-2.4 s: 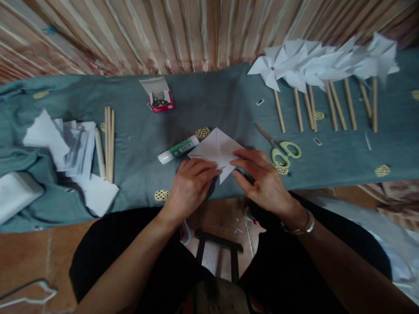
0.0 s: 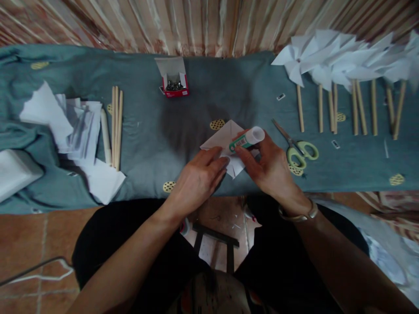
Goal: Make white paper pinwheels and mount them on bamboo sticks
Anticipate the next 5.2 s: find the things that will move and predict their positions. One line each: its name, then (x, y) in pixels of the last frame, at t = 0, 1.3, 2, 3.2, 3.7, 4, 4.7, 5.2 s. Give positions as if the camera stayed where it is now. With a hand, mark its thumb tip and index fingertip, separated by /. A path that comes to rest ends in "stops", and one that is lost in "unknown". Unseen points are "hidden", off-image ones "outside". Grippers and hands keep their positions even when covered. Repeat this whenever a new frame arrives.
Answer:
white paper square for a pinwheel: (228, 147) (228, 147) (228, 147) (231, 147) (231, 147) (231, 147) (237, 144) (237, 144)
green and white glue stick: (245, 140) (238, 132) (240, 138) (266, 125) (245, 133) (245, 139) (271, 132) (248, 146)
left hand: (226, 170)/(229, 163) (224, 165)/(227, 163) (221, 163)/(224, 161) (219, 164)/(222, 163) (220, 163)/(223, 163) (220, 163)/(222, 162) (225, 160)/(229, 142) (230, 161)/(231, 130)
right hand: (237, 148)/(238, 139) (230, 143)/(232, 133) (234, 148)/(234, 140) (259, 124)/(257, 132) (236, 143)/(238, 134) (237, 148)/(235, 140) (270, 133)/(268, 133) (253, 146)/(253, 142)

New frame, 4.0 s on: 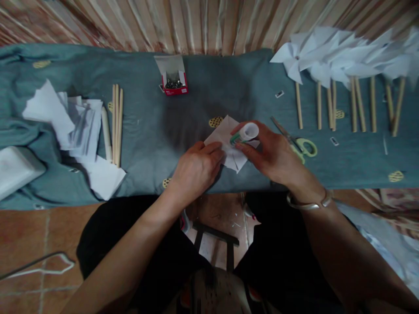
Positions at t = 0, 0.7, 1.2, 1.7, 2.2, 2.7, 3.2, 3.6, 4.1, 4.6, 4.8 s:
green and white glue stick: (243, 135) (269, 128) (246, 142) (239, 148) (186, 133) stops
white glue stick cap: hidden (214, 154) (218, 149) (218, 157) (173, 145) stops
left hand: (218, 160)/(221, 159) (224, 157)/(228, 138) (228, 157)/(229, 127) (230, 163)/(236, 141) (185, 142)/(184, 131) (226, 166)/(229, 160) (228, 157)/(227, 158) (229, 157)/(228, 152) (228, 156)/(227, 159) stops
right hand: (235, 145)/(233, 136) (268, 129)/(265, 129) (251, 141)/(251, 138) (240, 149)/(240, 147) (249, 163)/(244, 154) (239, 166)/(236, 161) (241, 158)/(237, 157) (237, 155)/(232, 157) (241, 156)/(236, 157) (239, 160)/(229, 153) (238, 160)/(229, 153)

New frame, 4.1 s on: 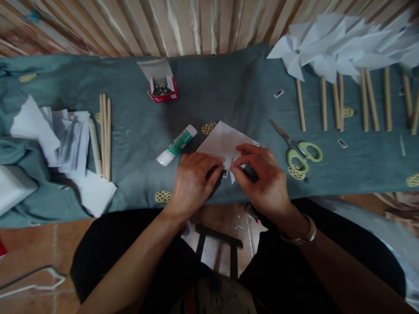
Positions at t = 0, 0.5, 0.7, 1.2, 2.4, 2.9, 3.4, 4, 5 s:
white paper square for a pinwheel: (225, 148) (226, 149) (225, 149) (226, 148) (225, 148) (225, 146) (225, 151) (225, 156) (240, 162)
left hand: (223, 167)/(222, 168) (222, 166)/(221, 167) (221, 165)/(221, 166) (221, 165)/(220, 167) (220, 164)/(219, 166) (221, 165)/(220, 166) (222, 169)/(224, 166) (230, 181)/(228, 170) (235, 190)/(236, 188)
right hand: (236, 166)/(231, 167) (235, 170)/(224, 163) (234, 170)/(224, 162) (233, 170)/(225, 163) (234, 169)/(221, 161) (231, 168)/(221, 159) (248, 161)/(234, 143) (258, 176)/(243, 169) (251, 188)/(246, 187)

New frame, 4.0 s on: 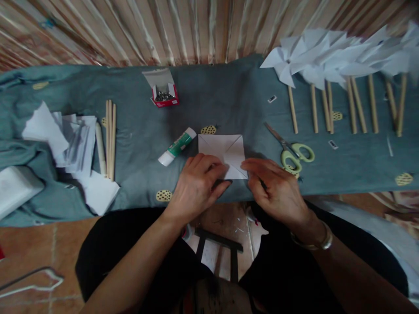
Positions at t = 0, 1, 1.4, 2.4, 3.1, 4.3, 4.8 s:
white paper square for a pinwheel: (223, 156) (237, 162) stops
left hand: (228, 180)/(226, 170) (233, 189)/(233, 187) (232, 189)/(239, 180) stops
right hand: (254, 175)/(240, 169) (248, 187)/(243, 186) (243, 179)/(241, 181) (243, 176)/(242, 177) (242, 176)/(238, 174) (250, 180)/(233, 171) (250, 177)/(235, 165)

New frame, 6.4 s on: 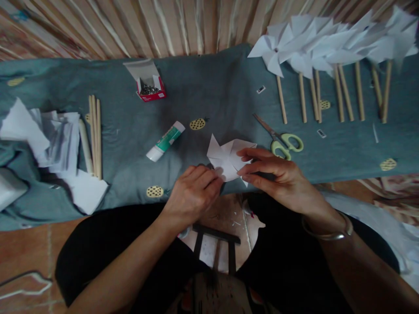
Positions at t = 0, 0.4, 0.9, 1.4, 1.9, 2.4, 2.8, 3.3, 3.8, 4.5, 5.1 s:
left hand: (220, 184)/(221, 183) (224, 188)/(234, 179) (225, 187)/(232, 180) (225, 187)/(231, 181) (224, 187)/(232, 179) (226, 186)/(232, 179) (225, 185)/(232, 178) (226, 184)/(230, 178) (212, 173)/(218, 168) (227, 183)/(229, 178) (225, 184)/(225, 183)
right hand: (244, 176)/(239, 176) (235, 170)/(232, 172) (235, 165)/(231, 169) (233, 166)/(231, 166) (232, 166)/(231, 169) (232, 166)/(229, 168) (234, 169)/(225, 168) (234, 175)/(224, 167) (252, 157)/(244, 147) (252, 165)/(246, 165) (249, 177)/(239, 169)

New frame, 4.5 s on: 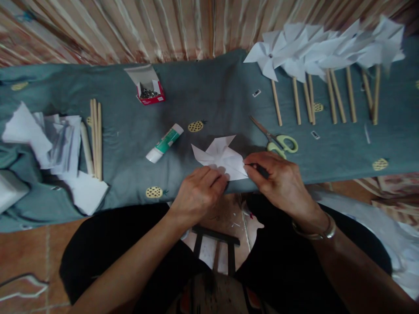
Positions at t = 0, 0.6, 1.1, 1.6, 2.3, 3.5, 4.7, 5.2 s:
left hand: (225, 183)/(226, 179) (223, 185)/(223, 184) (224, 188)/(229, 181) (227, 190)/(231, 185) (227, 189)/(234, 181) (226, 187)/(232, 179) (216, 178)/(221, 170) (202, 167)/(204, 159)
right hand: (249, 166)/(242, 166) (246, 178)/(236, 169) (235, 176)/(234, 177) (234, 174)/(234, 175) (235, 174)/(236, 176) (236, 173)/(229, 173) (235, 177)/(220, 171) (232, 177)/(223, 175)

